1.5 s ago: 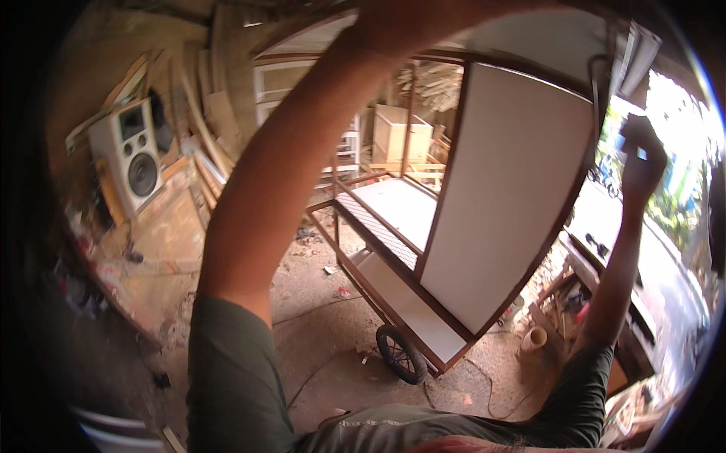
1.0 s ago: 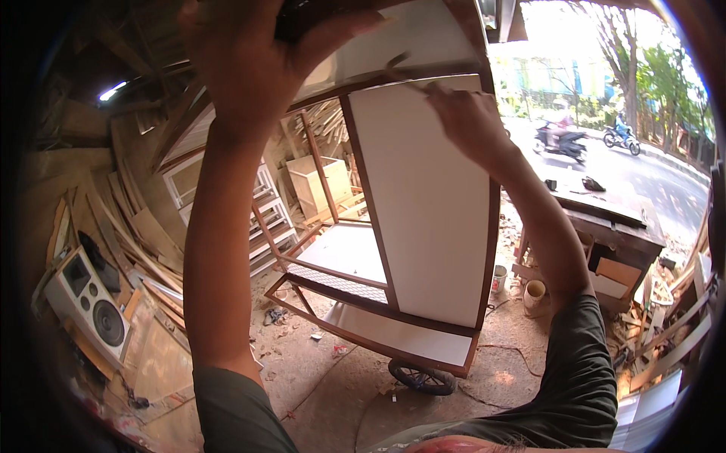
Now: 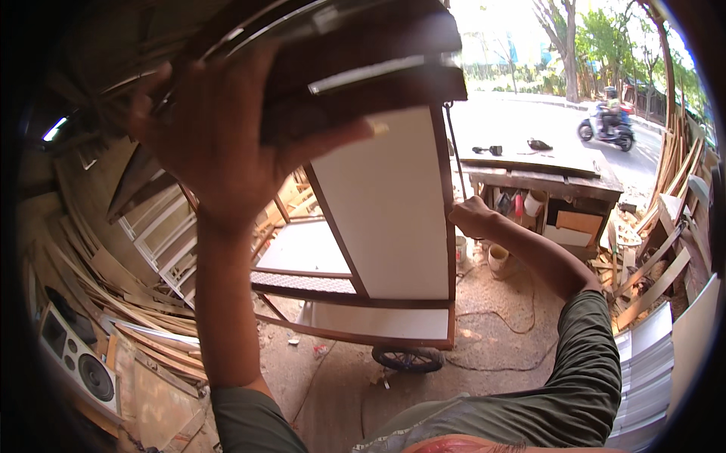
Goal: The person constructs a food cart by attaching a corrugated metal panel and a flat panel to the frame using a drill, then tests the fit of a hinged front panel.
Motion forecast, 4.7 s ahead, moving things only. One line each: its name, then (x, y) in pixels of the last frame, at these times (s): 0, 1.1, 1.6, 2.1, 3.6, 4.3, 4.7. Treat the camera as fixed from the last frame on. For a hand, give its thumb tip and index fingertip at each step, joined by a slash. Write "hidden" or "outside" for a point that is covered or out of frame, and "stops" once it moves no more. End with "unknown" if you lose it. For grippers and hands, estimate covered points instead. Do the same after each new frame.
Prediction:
hinged folding metal panel: (346, 62) (313, 154) (293, 170) (307, 244) (281, 208) (321, 192) (345, 197)
metal hook rod: (458, 168) hidden (411, 171) (411, 171) hidden hidden hidden
left hand: (354, 137)/(277, 43) (231, 145)/(223, 141) (160, 223)/(200, 206) (273, 373)/(300, 360) (336, 325)/(361, 322) (336, 325)/(360, 327) (358, 387)/(366, 398)
right hand: (460, 223)/(457, 220) (419, 83)/(412, 69) (436, 221)/(428, 190) (455, 336)/(434, 319) (259, 7)/(267, 19) (324, 62)/(335, 22) (486, 435)/(495, 435)

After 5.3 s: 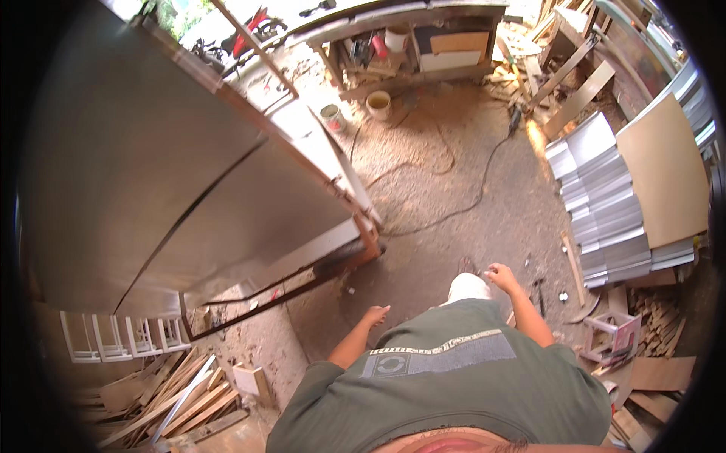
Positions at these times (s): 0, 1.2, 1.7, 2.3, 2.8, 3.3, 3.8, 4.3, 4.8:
teal cordless drill: (318, 8) (318, 8) (318, 8) (309, 15) outside outside outside (350, 18) (389, 81)
left hand: (392, 307)/(388, 313) (362, 98)/(360, 108) (363, 155)/(370, 166) (423, 119)/(433, 128) (341, 56)/(346, 62) outside (362, 5)/(367, 14) (367, 138)/(375, 143) (481, 160)/(484, 160)
right hand: (487, 276)/(491, 270) (446, 79)/(451, 78) (346, 24)/(347, 22) (314, 14)/(313, 11) outside outside outside (357, 25)/(349, 27) (396, 82)/(385, 95)

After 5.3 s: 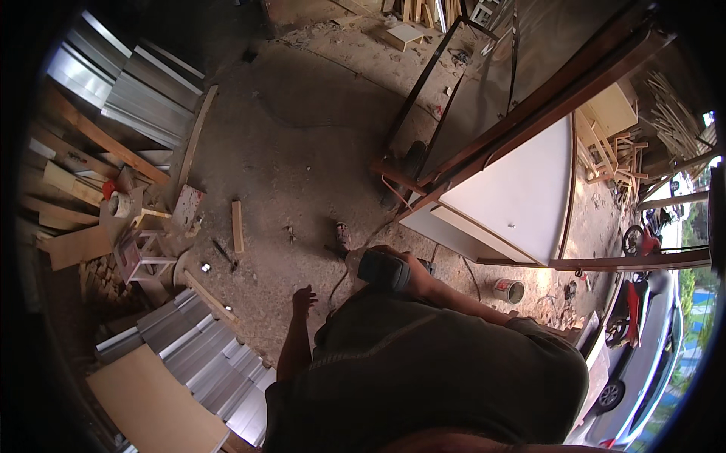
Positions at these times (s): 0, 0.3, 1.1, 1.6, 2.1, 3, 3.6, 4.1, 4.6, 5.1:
teal cordless drill: (386, 270) (318, 151) (314, 32) (337, 47) (341, 101) (370, 141) (373, 147) (374, 148) (374, 143) (377, 136)
left hand: (310, 285)/(311, 290) (279, 272)/(282, 277) (235, 133)/(234, 139) (330, 77)/(326, 83) (399, 125)/(390, 132) (429, 183)/(422, 189) (429, 185)/(425, 193) (428, 185)/(424, 193) (427, 187)/(424, 193) (421, 193)/(419, 196)
right hand: (382, 284)/(373, 249) (314, 190)/(311, 161) (307, 60)/(324, 59) (332, 76)/(359, 79) (338, 127)/(347, 143) (367, 161)/(384, 175) (371, 173)/(387, 176) (372, 174)/(388, 177) (370, 169)/(387, 174) (367, 165)/(387, 172)

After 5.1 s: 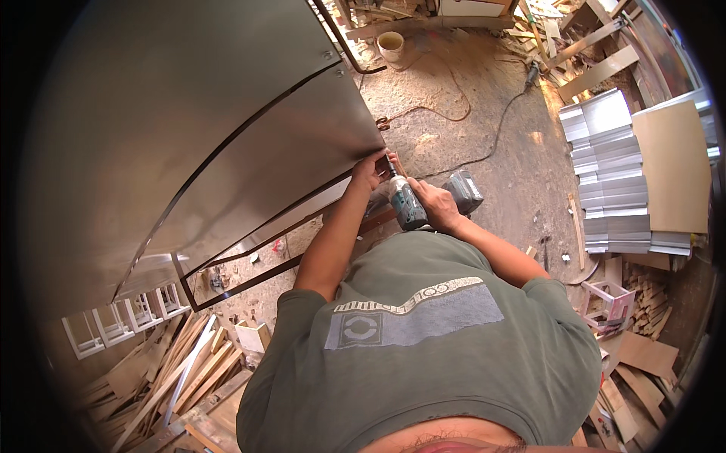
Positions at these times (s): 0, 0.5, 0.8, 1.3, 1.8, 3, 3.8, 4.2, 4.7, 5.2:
teal cordless drill: (411, 204) (418, 207) (424, 210) (429, 212) (400, 243) (198, 343) (190, 314) (192, 310) stops
left hand: (384, 150)/(386, 151) (388, 158)/(391, 159) (389, 163)/(393, 164) (391, 166)/(397, 169) (348, 216)/(357, 217) (190, 327)/(193, 321) (178, 292)/(185, 296) (183, 289)/(186, 292) (182, 286)/(185, 288) (183, 284)/(188, 281)
right hand: (421, 202)/(412, 178) (424, 213)/(417, 181) (425, 223)/(421, 185) (431, 225)/(424, 188) (402, 254)/(387, 225) (204, 350)/(188, 335) (193, 312)/(182, 304) (195, 307)/(184, 299) stops

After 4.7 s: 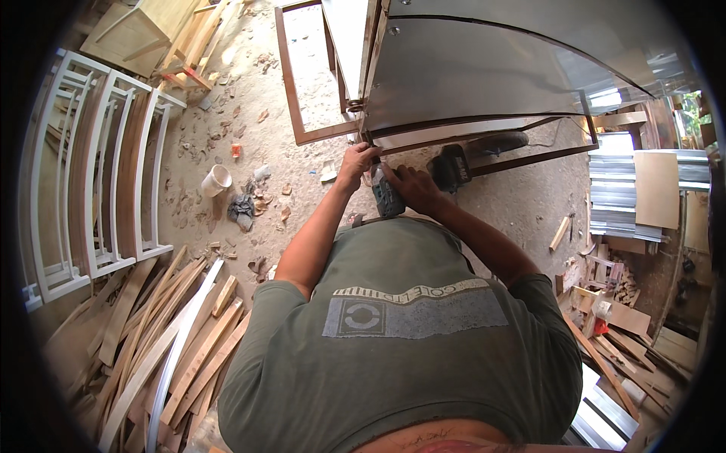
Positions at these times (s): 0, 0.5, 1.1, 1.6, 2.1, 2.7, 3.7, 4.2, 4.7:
teal cordless drill: (392, 190) (393, 187) (392, 189) (392, 193) (392, 197) (398, 208) (410, 215) (399, 197) (392, 192)
left hand: (379, 150)/(377, 156) (375, 148)/(380, 147) (361, 132)/(361, 137) (364, 132)/(367, 133) (366, 133)/(372, 136) (374, 143)/(379, 145) (361, 149)/(373, 152) (366, 144)/(359, 126) (373, 145)/(359, 120)
right hand: (399, 186)/(385, 166) (399, 183)/(380, 166) (401, 188)/(383, 169) (401, 190)/(383, 170) (401, 195)/(385, 173) (410, 207)/(395, 184) (418, 216)/(420, 183) (403, 200)/(407, 164) (400, 193)/(399, 158)

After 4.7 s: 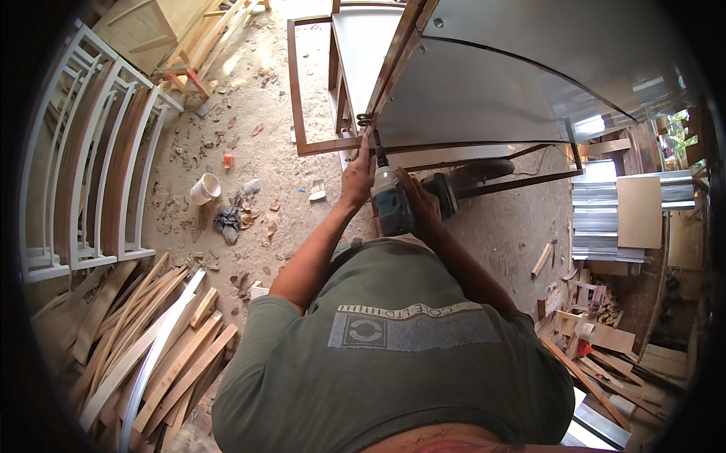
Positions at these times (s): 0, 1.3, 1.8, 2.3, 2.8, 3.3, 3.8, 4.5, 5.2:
teal cordless drill: (394, 203) (389, 203) (395, 205) (401, 205) (401, 209) (414, 217) (423, 212) (403, 199) (411, 205)
left hand: (375, 160)/(363, 134) (365, 154)/(363, 138) (372, 137)/(383, 131) (372, 133)/(379, 131) (373, 138)/(380, 134) (379, 147)/(388, 150) (349, 143)/(360, 157) (372, 123)/(388, 127) (377, 115)/(396, 115)
right hand: (400, 205)/(403, 170) (399, 201)/(398, 171) (400, 201)/(399, 172) (407, 201)/(405, 172) (404, 207)/(405, 174) (418, 224)/(421, 188) (408, 215)/(435, 172) (405, 199)/(419, 154) (410, 205)/(429, 160)

